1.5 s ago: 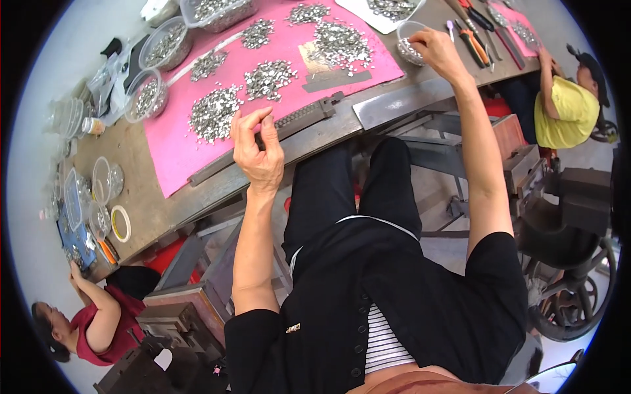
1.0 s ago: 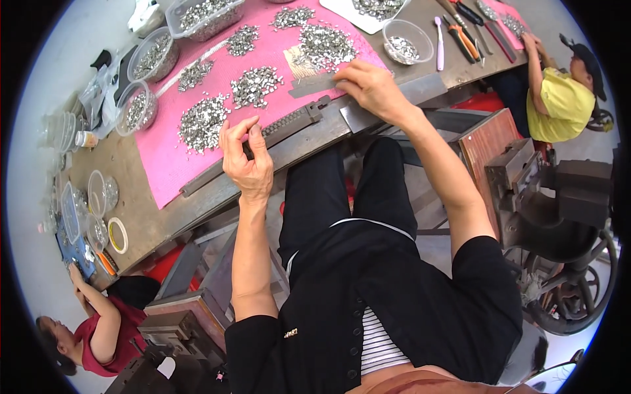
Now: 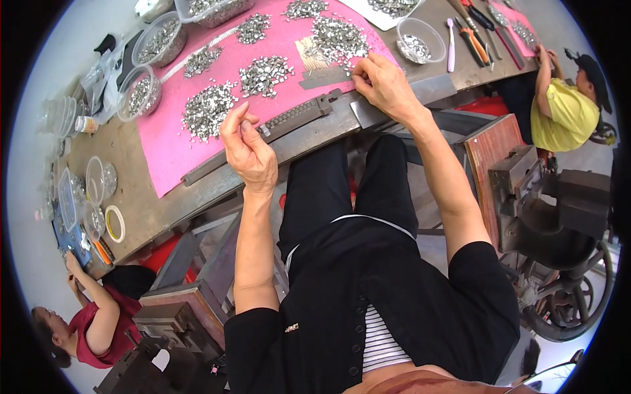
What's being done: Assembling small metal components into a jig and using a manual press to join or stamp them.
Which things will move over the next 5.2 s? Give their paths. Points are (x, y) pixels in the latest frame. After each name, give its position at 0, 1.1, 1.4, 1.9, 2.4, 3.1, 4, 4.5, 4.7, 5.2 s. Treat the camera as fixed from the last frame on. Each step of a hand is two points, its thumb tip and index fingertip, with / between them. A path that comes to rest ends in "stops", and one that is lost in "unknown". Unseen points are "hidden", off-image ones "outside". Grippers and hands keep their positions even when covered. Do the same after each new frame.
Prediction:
left hand: (245, 121)/(244, 105) (267, 106)/(265, 88) (277, 114)/(272, 94) (266, 110)/(266, 98) (267, 116)/(264, 96) (251, 114)/(249, 106) (254, 111)/(250, 107) (252, 112)/(246, 109) (249, 108)/(245, 107) (257, 114)/(252, 112)
right hand: (355, 76)/(359, 72) (324, 102)/(322, 97) (318, 105)/(318, 95) (318, 106)/(316, 93) (317, 104)/(315, 92) (294, 88)/(289, 83) (287, 114)/(284, 109) (280, 100)/(282, 95) (282, 113)/(284, 107) (275, 99)/(270, 94)

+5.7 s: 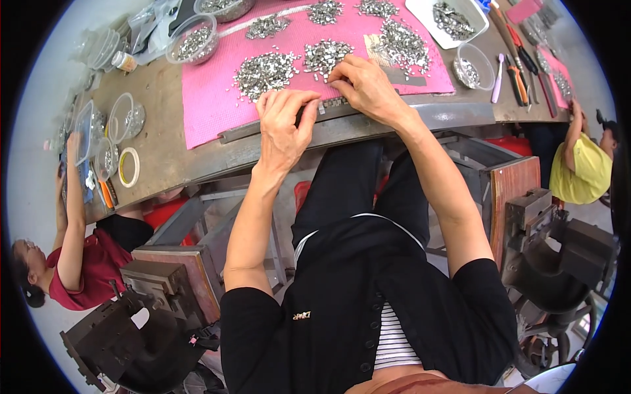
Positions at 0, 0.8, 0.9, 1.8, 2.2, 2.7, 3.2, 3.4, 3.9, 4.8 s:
small silver metal piece: hidden hidden (323, 100) (317, 114) (322, 119) (337, 135) (351, 150) hidden hidden hidden
left hand: (315, 104)/(317, 98) (292, 95)/(291, 86) (289, 95)/(295, 92) (306, 110)/(305, 131) (311, 115)/(304, 138) (338, 136)/(334, 156) (340, 141)/(329, 169) (349, 156)/(349, 152) (325, 84)/(319, 80) (326, 89)/(324, 85)
right hand: (336, 81)/(334, 77) (333, 104)/(332, 97) (331, 102)/(330, 94) (331, 112)/(323, 101) (330, 117)/(329, 109) (355, 157)/(355, 143) (362, 152)/(368, 147) (368, 89)/(372, 85) (345, 67)/(346, 65) (348, 66)/(351, 62)

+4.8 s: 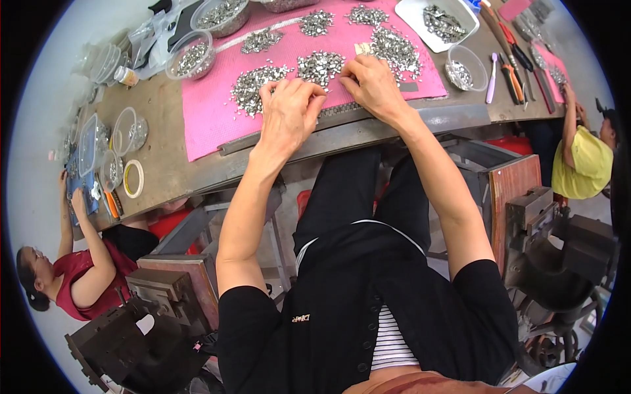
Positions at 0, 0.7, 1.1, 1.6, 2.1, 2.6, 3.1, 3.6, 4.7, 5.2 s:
long dark metal sliding bar of the jig: (250, 141) (250, 141) (250, 141) (250, 141) (250, 141) (250, 141) (250, 141) (250, 141) (261, 137) (347, 116)
left hand: (320, 99)/(319, 96) (333, 112)/(329, 105) (339, 110)/(329, 100) (323, 93)/(322, 88) (328, 89)/(322, 88) (323, 90)/(318, 86) (349, 109)/(344, 104) (355, 112)/(347, 101) (258, 146)/(243, 132) (336, 139)/(333, 114)
right hand: (342, 76)/(345, 72) (346, 109)/(347, 102) (348, 75)/(351, 69) (347, 99)/(350, 96) (354, 72)/(354, 66) (350, 72)/(351, 70) (360, 106)/(363, 101) (349, 67)/(351, 62) (360, 101)/(363, 91) (383, 90)/(391, 75)

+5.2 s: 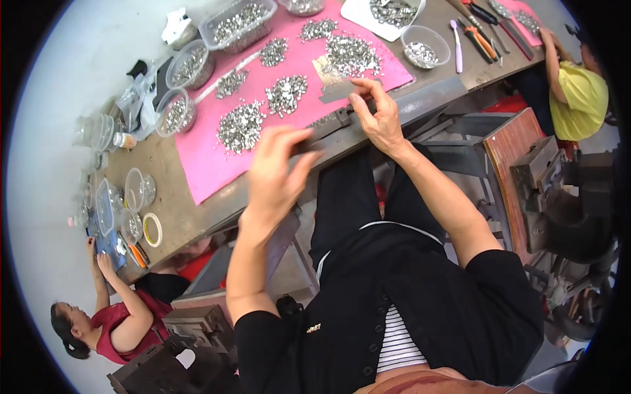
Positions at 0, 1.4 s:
left hand: (315, 155)/(304, 134) (332, 138)/(316, 116)
right hand: (351, 97)/(353, 81) (333, 35)/(333, 34)

